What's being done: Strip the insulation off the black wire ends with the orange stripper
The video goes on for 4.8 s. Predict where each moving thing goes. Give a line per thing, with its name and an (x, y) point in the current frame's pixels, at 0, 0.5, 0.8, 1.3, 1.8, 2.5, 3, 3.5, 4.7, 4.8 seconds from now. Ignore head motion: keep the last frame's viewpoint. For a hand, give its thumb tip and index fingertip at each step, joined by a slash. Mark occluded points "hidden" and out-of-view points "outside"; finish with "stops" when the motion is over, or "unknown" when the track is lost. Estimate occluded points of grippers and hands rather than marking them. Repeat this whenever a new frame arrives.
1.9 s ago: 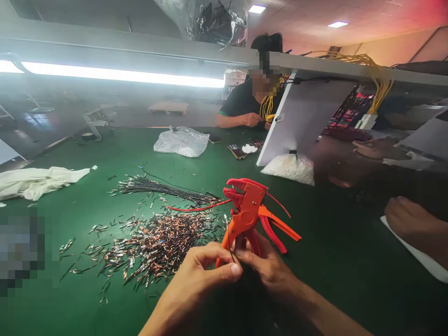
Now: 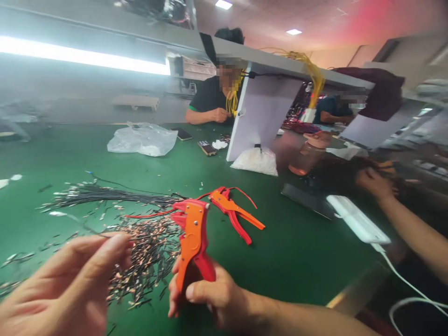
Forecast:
orange and red wire stripper: (192, 243) (191, 245) (190, 249) (191, 262) (192, 269) (204, 239) (201, 245) (211, 246) (202, 264) (199, 269)
short black wire: hidden (139, 242) hidden hidden hidden (128, 252) (146, 252) (154, 267) (142, 250) (142, 250)
right hand: (188, 300)/(178, 275) (187, 293)/(178, 278) (189, 294)/(177, 279) (189, 324)/(171, 295) (188, 332)/(170, 299) (201, 301)/(183, 268) (190, 299)/(181, 278) (199, 275)/(192, 294) (198, 326)/(176, 316) (194, 334)/(175, 325)

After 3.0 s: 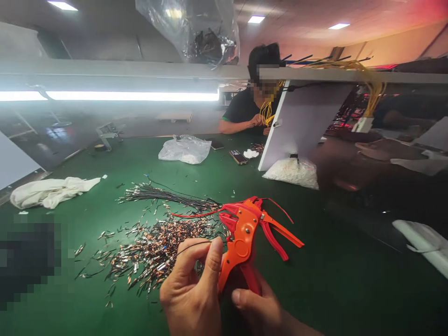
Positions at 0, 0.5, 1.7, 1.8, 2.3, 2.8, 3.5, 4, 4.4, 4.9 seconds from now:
orange and red wire stripper: (242, 247) (252, 250) (245, 264) (243, 268) (238, 282) (243, 281) (258, 262) (255, 272) (246, 274) (244, 246)
short black wire: (198, 243) (205, 257) (196, 241) (196, 241) (196, 243) hidden hidden (206, 244) hidden hidden
left hand: (221, 243)/(222, 255) (229, 252)/(238, 257) (198, 233)/(189, 248) (192, 233)/(186, 243) (197, 235)/(191, 242) (200, 235)/(195, 253) (184, 235)/(195, 226) (197, 247)/(207, 250) (179, 240)/(198, 238) (205, 254)/(210, 246)
right hand: (232, 294)/(223, 274) (242, 274)/(233, 291) (243, 319)/(221, 305) (239, 326)/(219, 313) (233, 335)/(217, 320) (231, 325)/outside (243, 302)/(240, 316) (252, 312)/(241, 307) (251, 317)/(227, 325) (246, 281)/(226, 290)

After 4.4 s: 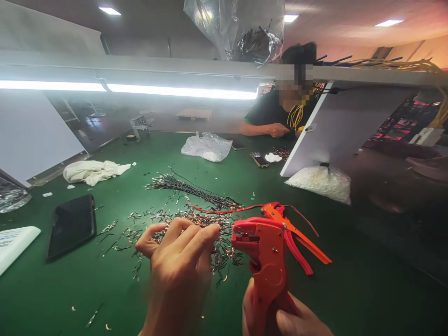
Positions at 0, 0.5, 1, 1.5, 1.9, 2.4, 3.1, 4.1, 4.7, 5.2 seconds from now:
orange and red wire stripper: (272, 277) (271, 248) (274, 253) (306, 236) (303, 236) (300, 241) (286, 246) (274, 244) (261, 255) (259, 257)
short black wire: hidden hidden hidden hidden (269, 266) (269, 267) hidden (240, 250) hidden hidden
left hand: (208, 230)/(227, 231) (232, 249)/(237, 241) (240, 250)/(241, 255) (242, 255)/(248, 259) (257, 271)/(261, 281) (257, 274)/(261, 280) (262, 283)/(260, 319) (231, 245)/(237, 249) (237, 247)/(241, 251) (240, 252)/(245, 261)
right hand: (279, 321)/(248, 324) (273, 284)/(251, 289) (274, 287)/(254, 281) (281, 262)/(277, 246) (281, 261)/(278, 248) (274, 262)/(273, 251) (267, 270)/(267, 254) (275, 306)/(249, 260) (256, 297)/(243, 278) (248, 276)/(247, 295)

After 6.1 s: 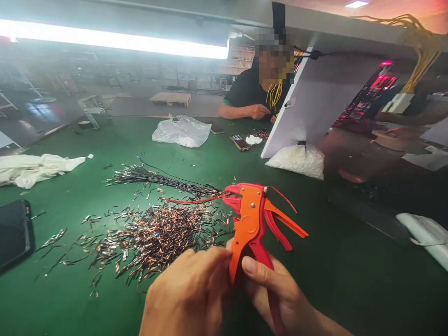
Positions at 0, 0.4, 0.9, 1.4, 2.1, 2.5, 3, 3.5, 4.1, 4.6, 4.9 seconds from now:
orange and red wire stripper: (249, 227) (249, 225) (246, 237) (251, 232) (267, 243) (250, 279) (249, 277) (251, 283) (247, 281) (265, 260) (280, 242)
short black wire: hidden hidden hidden hidden (226, 257) (175, 231) (183, 231) (182, 234) (177, 238) (174, 229) (223, 248)
left hand: (215, 262)/(228, 260) (220, 277)/(231, 285) (218, 284)/(228, 292) (231, 283)/(236, 292) (211, 250)/(203, 248) (154, 231)/(154, 230) (163, 228)/(165, 228) (173, 231)/(168, 234) (172, 226)/(167, 238) (166, 232)/(159, 235) (213, 245)/(213, 244)
right hand: (243, 259)/(231, 262) (238, 266)/(233, 262) (237, 289)/(236, 283) (249, 294)/(245, 284) (261, 301)/(243, 276) outside/(222, 323) (239, 269)/(225, 320) (235, 283)/(223, 328) (237, 278)/(223, 303) unknown

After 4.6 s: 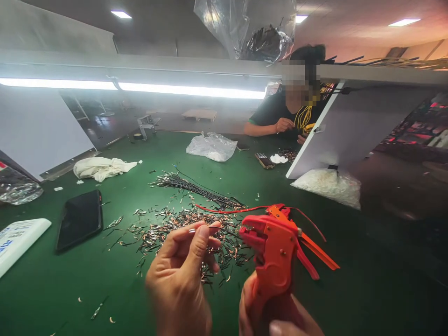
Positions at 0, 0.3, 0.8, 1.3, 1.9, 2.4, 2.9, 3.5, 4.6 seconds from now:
orange and red wire stripper: (292, 272) (308, 256) (312, 257) (295, 266) (286, 274) (283, 282) (282, 289) (283, 287) (280, 290)
short black wire: (218, 227) (256, 250) (268, 266) (257, 271) (228, 234) (231, 246) (232, 251) (230, 250) (227, 255)
left hand: (215, 227)/(207, 230) (247, 247)/(247, 246) (257, 248)/(254, 248) (248, 266)/(258, 280) (208, 238)/(216, 237) (212, 248)/(225, 255) (212, 249)/(220, 259) (215, 246)/(224, 250) (214, 251)/(229, 260)

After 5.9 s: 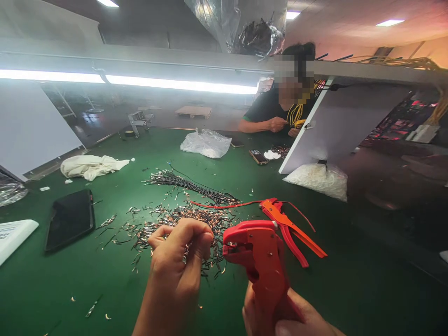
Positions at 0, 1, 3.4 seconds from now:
short black wire: (219, 241) (230, 241) hidden
left hand: (201, 233)/(208, 248) (205, 240)/(221, 244) (209, 248)/(223, 256)
right hand: outside/(248, 324) outside/(252, 316) (266, 329)/(255, 335)

